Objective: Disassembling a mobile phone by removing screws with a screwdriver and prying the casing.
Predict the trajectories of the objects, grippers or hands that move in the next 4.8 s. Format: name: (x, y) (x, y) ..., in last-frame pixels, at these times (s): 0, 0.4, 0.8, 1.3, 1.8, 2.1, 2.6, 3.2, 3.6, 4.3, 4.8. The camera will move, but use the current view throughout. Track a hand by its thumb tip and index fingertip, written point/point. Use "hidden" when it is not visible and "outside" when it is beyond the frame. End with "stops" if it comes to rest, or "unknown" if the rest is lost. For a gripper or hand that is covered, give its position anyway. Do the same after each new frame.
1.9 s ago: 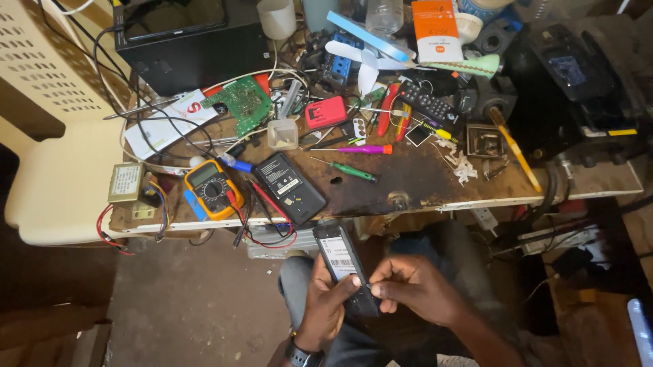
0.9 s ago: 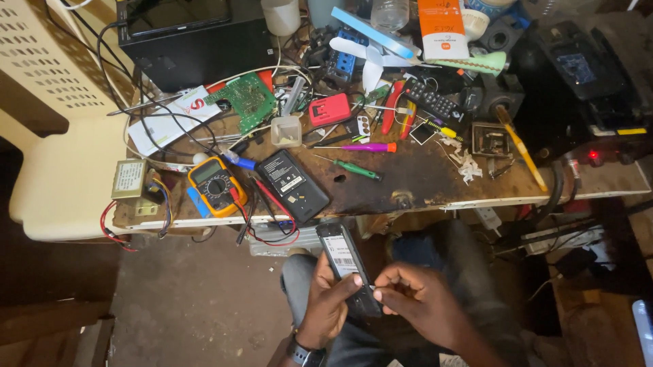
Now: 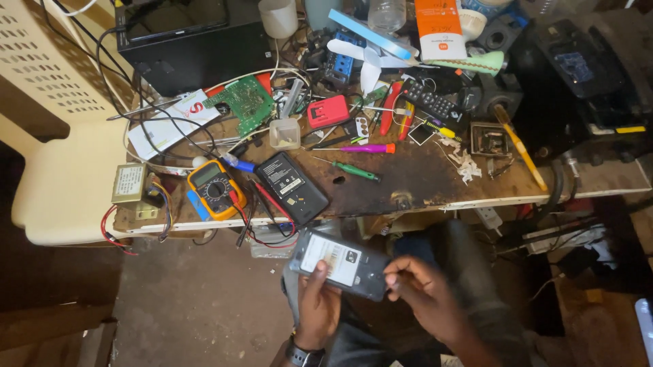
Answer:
black mobile phone with white label: (341, 265) (366, 256) (385, 286) (369, 283) (354, 284) (350, 282) (352, 279) (348, 274) (340, 274) (345, 271) (347, 272)
small thin pry blade: (396, 262) (405, 252) hidden hidden hidden (364, 271) (365, 277) (364, 269) (348, 201) hidden hidden
left hand: (322, 263)/(320, 241) (325, 262)/(324, 242) (369, 290)/(359, 269) (365, 276)/(361, 243) (364, 279)/(345, 234) (356, 278)/(339, 235) (358, 284)/(337, 238) (359, 278)/(333, 235) (344, 273)/(328, 235) (351, 273)/(332, 233) (354, 275)/(335, 234)
right hand: (391, 277)/(387, 277) (413, 253)/(410, 250) (404, 241)/(400, 243) (390, 248)/(387, 247) (380, 272)/(374, 269) (373, 275)/(369, 275) (368, 281)/(370, 282) (371, 268)/(369, 271) (352, 202)/(351, 203) (352, 142)/(338, 126) (334, 157)/(326, 128)

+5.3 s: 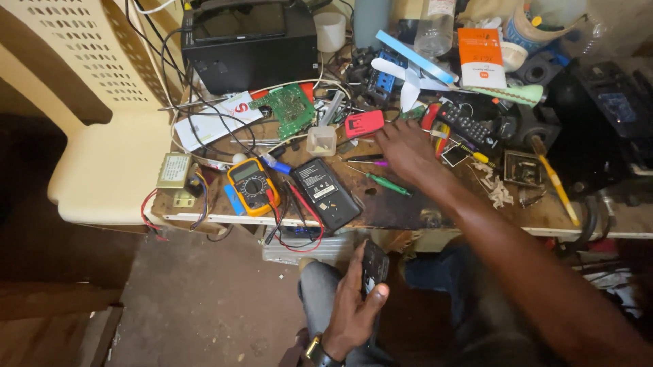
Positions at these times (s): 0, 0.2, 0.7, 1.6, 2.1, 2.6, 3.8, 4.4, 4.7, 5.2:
black mobile phone with white label: (374, 280) (374, 281) (380, 283) (379, 285) (376, 285) (378, 294) (391, 301) (393, 313) stops
long metal spudger: hidden (402, 146) (497, 302) (461, 306) (452, 301) (489, 333) (491, 333) (491, 312) (490, 314) (471, 295)
left hand: (382, 285)/(364, 241) (379, 289)/(366, 243) (382, 294)/(374, 248) (389, 295)/(369, 247) (387, 293)/(368, 247) (395, 322)/(364, 255) (410, 324)/(376, 260) (410, 348)/(377, 277) (410, 351)/(379, 280) (413, 351)/(382, 279)
right hand: (390, 146)/(384, 139) (409, 156)/(398, 139) (471, 304)/(444, 294) (435, 297)/(408, 283) (431, 293)/(406, 282) (458, 322)/(425, 305) (445, 315)/(418, 309) (461, 306)/(432, 302) (455, 308)/(427, 302) (450, 293)/(427, 295)

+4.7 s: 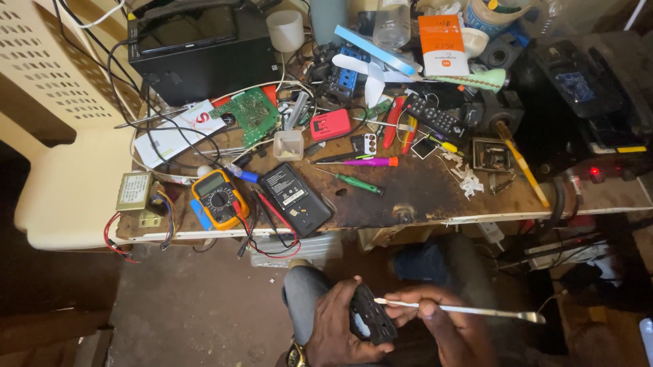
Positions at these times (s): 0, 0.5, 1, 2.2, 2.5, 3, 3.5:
black mobile phone with white label: (371, 316) (372, 316) (376, 318) (382, 327) (382, 323) (394, 329) (394, 317)
long metal spudger: (459, 309) (443, 289) (455, 343) (459, 292) (464, 297) (472, 306) (450, 270)
left hand: (388, 352)/(355, 282) (390, 351)/(357, 281) (394, 352)/(357, 281) (399, 351)/(371, 294) (399, 344)/(371, 291) (396, 340)/(387, 302) (412, 342)/(391, 289)
right hand: (424, 306)/(399, 302) (422, 290)/(401, 293) (415, 327)/(393, 315) (430, 295)/(411, 298) (420, 339)/(402, 321) (445, 314)/(413, 313) (447, 272)/(434, 284)

